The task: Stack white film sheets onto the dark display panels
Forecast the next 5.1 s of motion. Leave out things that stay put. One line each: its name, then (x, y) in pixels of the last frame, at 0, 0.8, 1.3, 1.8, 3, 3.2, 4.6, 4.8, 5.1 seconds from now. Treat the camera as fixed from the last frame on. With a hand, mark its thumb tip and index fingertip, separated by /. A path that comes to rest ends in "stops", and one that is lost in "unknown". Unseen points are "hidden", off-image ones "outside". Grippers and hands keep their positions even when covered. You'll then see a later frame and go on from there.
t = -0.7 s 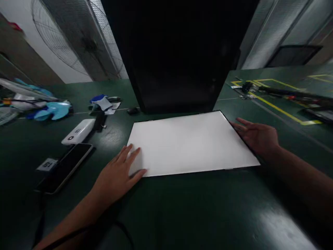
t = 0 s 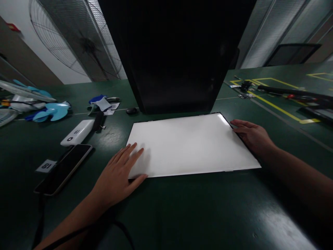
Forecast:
dark display panel: hidden hidden hidden hidden hidden hidden (280, 199) (284, 196) (284, 194)
translucent white film sheet: (185, 145) (184, 145) (182, 146) (181, 146) (182, 151) (182, 152) (315, 175) (306, 165) (307, 160)
left hand: (143, 173)/(142, 150) (144, 178)/(151, 175) (138, 183)/(150, 181) (136, 182)/(147, 179) (144, 178)/(155, 175) (142, 180)/(150, 177) (232, 157)/(242, 154) (233, 155)/(248, 152) (236, 160)/(250, 157)

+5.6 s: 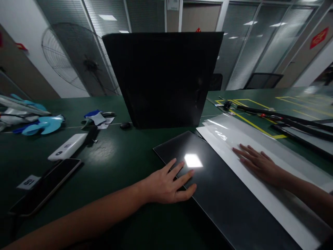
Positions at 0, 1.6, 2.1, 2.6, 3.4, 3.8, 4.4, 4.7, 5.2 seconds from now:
dark display panel: (216, 184) (167, 155) stops
translucent white film sheet: (258, 160) (247, 147) (252, 145) (249, 144) (250, 147) (249, 146) stops
left hand: (184, 192)/(194, 187) (131, 174)/(133, 159) stops
right hand: (243, 160)/(235, 150) (227, 154)/(223, 145) (234, 147)/(230, 137) (227, 148)/(233, 140) (228, 147)/(230, 141) stops

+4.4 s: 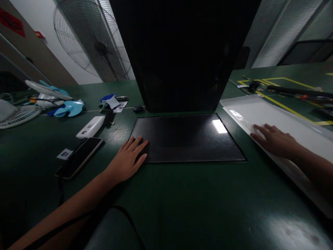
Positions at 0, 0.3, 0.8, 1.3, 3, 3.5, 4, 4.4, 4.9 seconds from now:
translucent white film sheet: (278, 131) (278, 130) (279, 130) (279, 130) hidden hidden (186, 144) (183, 142) (179, 139)
left hand: (145, 155)/(147, 141) (145, 155)/(146, 142) (145, 155)/(146, 141) (145, 155)/(146, 141) (145, 155)/(147, 142) (146, 154)/(146, 142) (150, 169)/(154, 150) (152, 173)/(158, 159) (151, 165)/(153, 155)

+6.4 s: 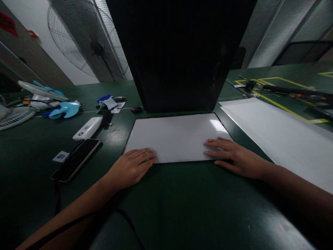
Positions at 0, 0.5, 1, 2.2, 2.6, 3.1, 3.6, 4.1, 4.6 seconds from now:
left hand: (149, 164)/(157, 159) (146, 165)/(149, 154) (145, 164)/(148, 157) (144, 163)/(150, 152) (145, 165)/(149, 152) (145, 164)/(150, 155) (143, 162)/(149, 155) stops

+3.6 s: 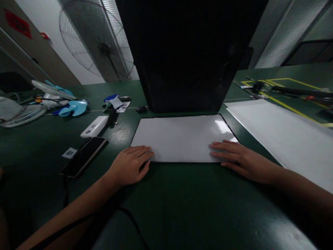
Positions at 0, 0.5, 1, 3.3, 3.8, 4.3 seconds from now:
translucent white film sheet: (286, 137) (286, 137) (286, 137) (277, 98) (205, 134) (189, 141)
left hand: (148, 162)/(153, 155) (147, 162)/(153, 154) (147, 160)/(153, 154) (153, 164)/(155, 147) (152, 161)/(148, 137) (149, 158)/(145, 139)
right hand: (225, 163)/(210, 155) (225, 163)/(211, 155) (228, 164)/(211, 156) (274, 131)/(269, 123) (226, 164)/(216, 160) (222, 166)/(207, 161)

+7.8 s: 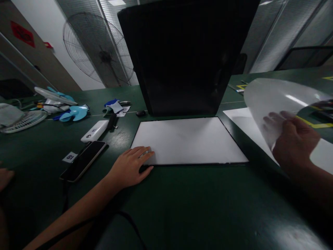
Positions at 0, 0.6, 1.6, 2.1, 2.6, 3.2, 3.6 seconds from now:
translucent white film sheet: (284, 108) (193, 142) (185, 142) stops
left hand: (150, 167)/(154, 153) (150, 165)/(149, 143) (140, 160)/(145, 159) (141, 154)/(138, 154) (153, 166)/(152, 151) stops
right hand: (282, 122)/(278, 112) (221, 164)/(207, 160) (224, 162)/(212, 152) (224, 162)/(211, 154) (223, 165)/(210, 157) stops

